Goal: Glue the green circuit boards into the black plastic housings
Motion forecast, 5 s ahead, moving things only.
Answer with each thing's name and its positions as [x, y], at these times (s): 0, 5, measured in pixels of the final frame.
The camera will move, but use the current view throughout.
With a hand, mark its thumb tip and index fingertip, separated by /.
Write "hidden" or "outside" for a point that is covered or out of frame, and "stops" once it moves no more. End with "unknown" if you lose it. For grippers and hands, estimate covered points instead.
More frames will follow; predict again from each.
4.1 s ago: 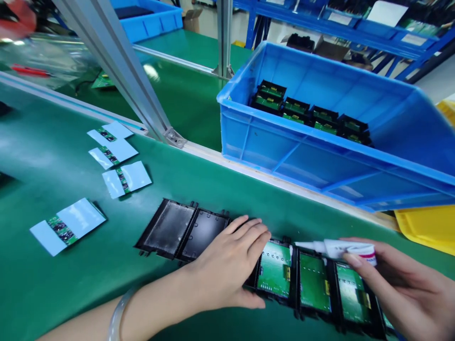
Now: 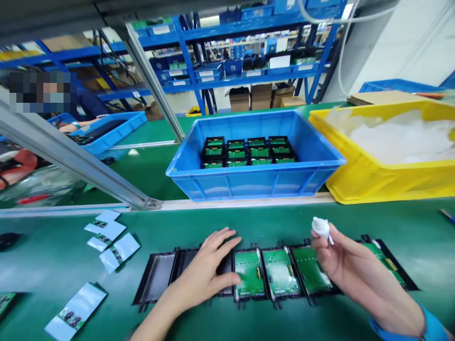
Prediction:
white glue tube: [321, 228] [387, 209]
left hand: [243, 281]/[242, 238] [280, 223]/[290, 196]
right hand: [327, 230]/[319, 225] [380, 206]/[364, 205]

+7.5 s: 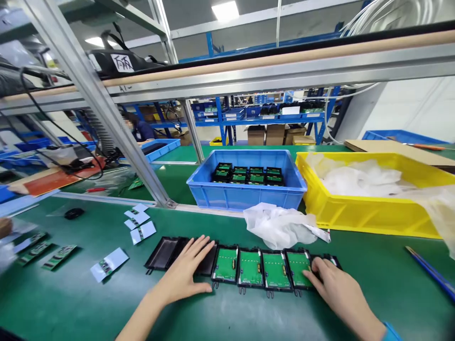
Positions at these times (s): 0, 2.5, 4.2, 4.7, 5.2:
black housing with green circuit board: [250, 268] hidden [239, 166] [237, 171] [224, 171]
black housing with green circuit board: [275, 270] [220, 179] hidden hidden hidden
left hand: [212, 290]/[215, 242] [191, 250]/[191, 224] unknown
right hand: [308, 270]/[316, 276] [209, 186]/[211, 183] [240, 166]/[243, 164] [238, 173]/[239, 169] [220, 165]/[227, 168]

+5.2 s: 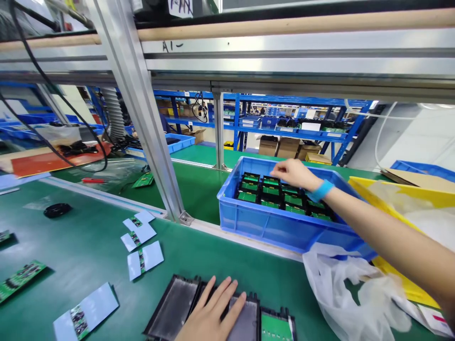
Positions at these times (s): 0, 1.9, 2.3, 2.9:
black housing with green circuit board: [277, 328] [269, 198] [270, 195] hidden
left hand: outside/[249, 295] [239, 319]/[243, 297] [223, 331]/[231, 287] [129, 315]/[128, 276]
right hand: [269, 180]/[275, 184] [270, 207]/[262, 191] [269, 199]/[265, 186] outside/[204, 306]

